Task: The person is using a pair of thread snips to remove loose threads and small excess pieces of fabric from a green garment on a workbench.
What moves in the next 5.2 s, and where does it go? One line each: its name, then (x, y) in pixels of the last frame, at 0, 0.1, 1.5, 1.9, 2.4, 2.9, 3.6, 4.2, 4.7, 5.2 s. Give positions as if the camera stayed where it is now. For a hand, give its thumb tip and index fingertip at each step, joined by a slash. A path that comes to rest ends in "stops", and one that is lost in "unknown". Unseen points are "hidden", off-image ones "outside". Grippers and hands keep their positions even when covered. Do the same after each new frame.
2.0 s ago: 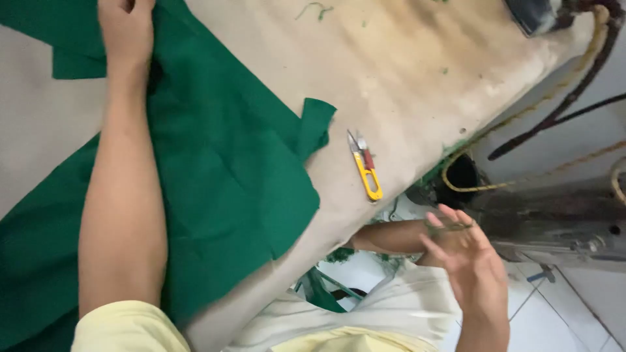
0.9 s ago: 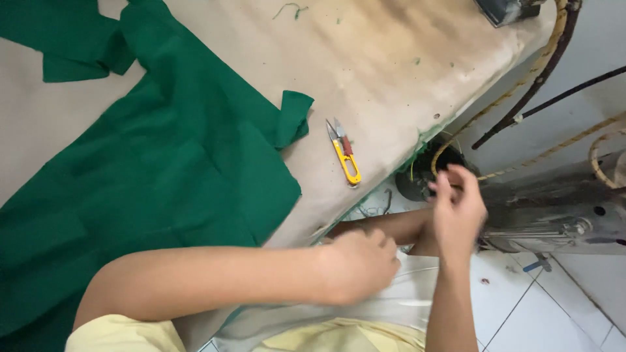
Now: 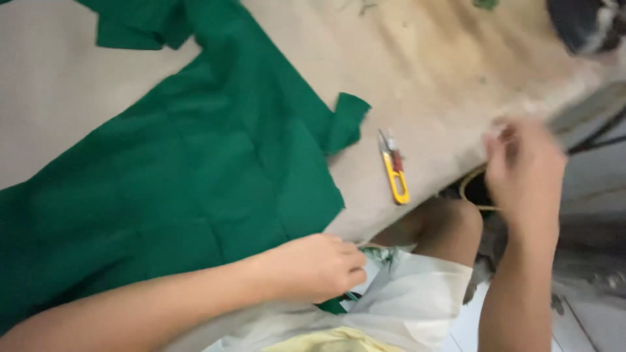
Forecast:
large green garment: (171, 191) (171, 191) (171, 191) (97, 246) (59, 314) outside outside outside outside (23, 214)
green fabric strip: (303, 103) (303, 103) (303, 103) (303, 103) (274, 214) (341, 205) (343, 206) (314, 255) (533, 251) hidden
green fabric strip: hidden hidden hidden hidden hidden (42, 189) outside (124, 121) (103, 90) (260, 170)
left hand: (350, 280)/(342, 281) (350, 282)/(343, 281) (355, 240)/(362, 226) (291, 225)/(288, 217) (151, 163)/(104, 203) outside (164, 195)/(151, 196) (55, 69)/(56, 106) (158, 144)/(126, 174) (168, 87)/(156, 67)
right hand: (484, 134)/(489, 128) (486, 78)/(498, 75) (484, 271)/(489, 284) (368, 195)/(366, 172) (256, 254)/(310, 246) (439, 230)/(450, 243) (202, 195)/(227, 199) (343, 298)/(379, 316) (574, 289)/(580, 234) (233, 145)/(213, 118)

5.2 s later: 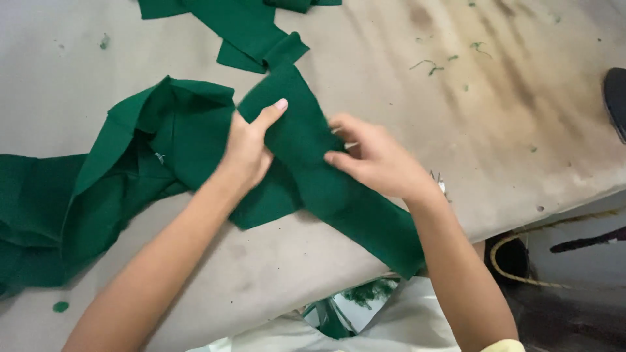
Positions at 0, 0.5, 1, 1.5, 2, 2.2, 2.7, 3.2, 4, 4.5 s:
green fabric strip: (337, 181) (353, 183) (344, 170) (335, 160) (331, 159) (331, 162) (333, 161) (341, 159) (349, 164) (351, 167)
fuzzy green thread strand: hidden hidden hidden hidden hidden hidden hidden hidden (360, 76) (339, 92)
left hand: (286, 102)/(281, 86) (290, 109)/(285, 103) (285, 107)/(285, 110) (245, 79)/(244, 78) (245, 78)/(246, 77) (252, 82)/(251, 80) (220, 77)/(254, 69) (258, 87)/(249, 72) (251, 86)/(248, 69) (325, 107)/(302, 100)
right hand: (325, 156)/(314, 132) (292, 100)/(287, 92) (340, 60)/(337, 77) (302, 117)/(307, 106) (323, 89)/(312, 79) (301, 109)/(294, 100) (305, 103)/(304, 109) (327, 85)/(331, 100) (435, 20)/(405, 51) (432, 174)/(465, 190)

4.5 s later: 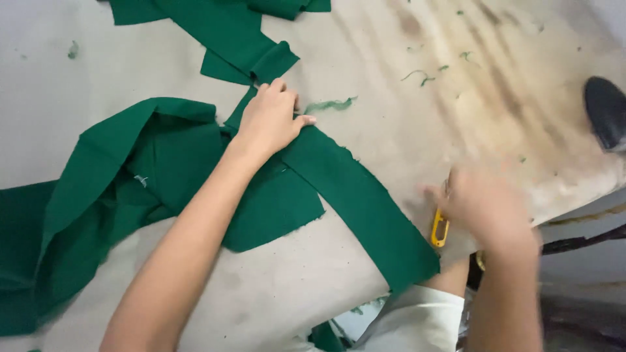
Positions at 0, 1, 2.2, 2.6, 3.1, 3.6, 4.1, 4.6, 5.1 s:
yellow thread snips: (442, 220) (323, 97) (311, 102) (314, 102) (315, 104) (315, 103) (319, 101) (427, 70) (441, 62)
fuzzy green thread strand: (330, 105) (319, 95) (317, 93) (319, 93) (320, 93) (319, 93) (316, 88) (339, 84) (360, 80)
left hand: (316, 121)/(292, 112) (306, 93)/(303, 96) (305, 91)/(302, 92) (304, 89)/(301, 92) (304, 88)/(300, 91) (304, 89)/(300, 91) (298, 81)/(296, 84) (370, 102)/(368, 104) (327, 99)/(332, 101)
right hand: (425, 190)/(457, 206) (323, 110)/(348, 121) (314, 109)/(336, 124) (314, 110)/(335, 124) (315, 110)/(336, 124) (313, 109)/(333, 124) (319, 108)/(340, 122) (408, 77)/(417, 68) (400, 64)/(415, 63)

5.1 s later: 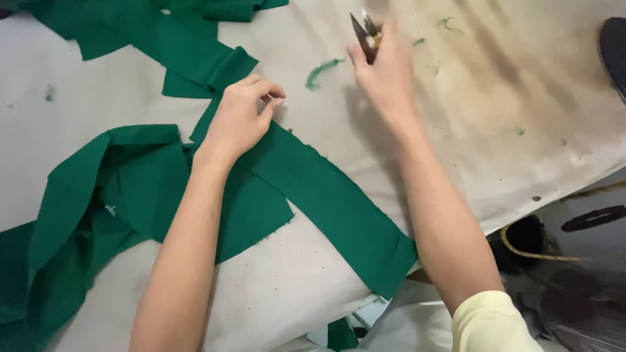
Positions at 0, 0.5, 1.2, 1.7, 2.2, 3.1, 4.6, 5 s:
yellow thread snips: (371, 41) (330, 91) (307, 128) (302, 127) (301, 126) (301, 124) (322, 93) (444, 46)
long thin green thread: hidden hidden (289, 117) (290, 114) (287, 113) (286, 111) (265, 64) (370, 109)
left hand: (278, 99)/(284, 100) (291, 133)/(292, 137) (289, 100)/(289, 104) (287, 97)/(289, 101) (284, 97)/(285, 100) (281, 95)/(281, 100) (192, 24)/(203, 28) (324, 154)/(323, 149)
right hand: (352, 46)/(369, 41) (311, 101)/(311, 102) (315, 129)/(321, 142) (301, 128)/(325, 137) (305, 129)/(321, 138) (305, 125)/(323, 139) (308, 99)/(315, 115) (441, 5)/(427, 28)

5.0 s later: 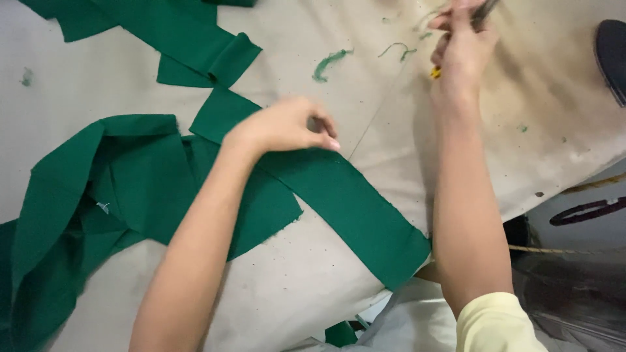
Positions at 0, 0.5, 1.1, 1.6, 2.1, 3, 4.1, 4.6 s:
large green garment: (93, 218) (93, 218) (93, 218) (93, 218) (93, 218) (93, 218) (88, 226) (40, 242)
yellow thread snips: (462, 39) (412, 49) (419, 50) (397, 42) (438, 26) (466, 35) (280, 152) (323, 96)
green fabric strip: (321, 181) (321, 181) (321, 181) (321, 181) (321, 181) (362, 251) hidden hidden
long thin green thread: (381, 103) (346, 113) (383, 77) (386, 52) (393, 51) stops
left hand: (338, 148)/(334, 143) (333, 65)/(338, 72) (387, 181)/(391, 173) (302, 72)/(289, 28) (245, 61)/(251, 58) (377, 229)/(366, 215) (67, 171)/(1, 169) outside
right hand: outside/(447, 19) (402, 73)/(361, 59) (420, 1)/(413, 22) (375, 49)/(382, 33) (420, 17)/(425, 44) outside/(475, 10) (263, 173)/(281, 152) (304, 103)/(308, 105)

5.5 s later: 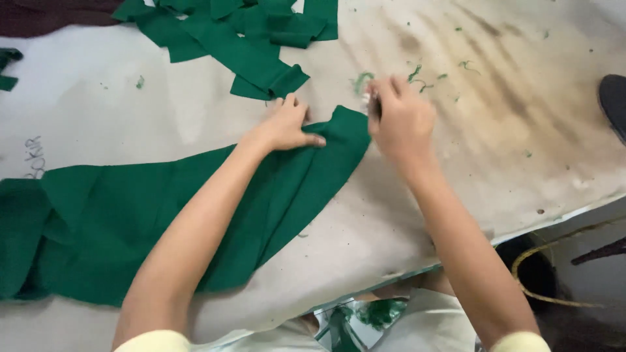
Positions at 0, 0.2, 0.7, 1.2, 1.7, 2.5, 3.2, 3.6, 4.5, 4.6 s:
large green garment: (156, 220) (157, 216) (130, 224) (210, 233) (207, 232) (221, 200) (281, 217) (289, 194) (299, 236) (299, 234)
yellow thread snips: (374, 104) (318, 259) (279, 271) (395, 285) (384, 285) (398, 290) (428, 190) (456, 180) stops
left hand: (324, 146)/(305, 122) (315, 125)/(301, 120) (280, 91)/(273, 92) (300, 113)/(290, 105) (299, 111)/(299, 97) (371, 226)/(378, 214) (222, 245)/(209, 244) (385, 248)/(405, 210) (441, 235)/(428, 220) (443, 239)/(431, 224)
right hand: (372, 95)/(374, 89) (319, 261)/(302, 243) (295, 278)/(273, 243) (381, 268)/(380, 265) (357, 274)/(377, 263) (371, 276)/(380, 262) (412, 190)/(419, 184) (473, 185)/(501, 159) (398, 273)/(402, 278) (401, 269)/(401, 267)

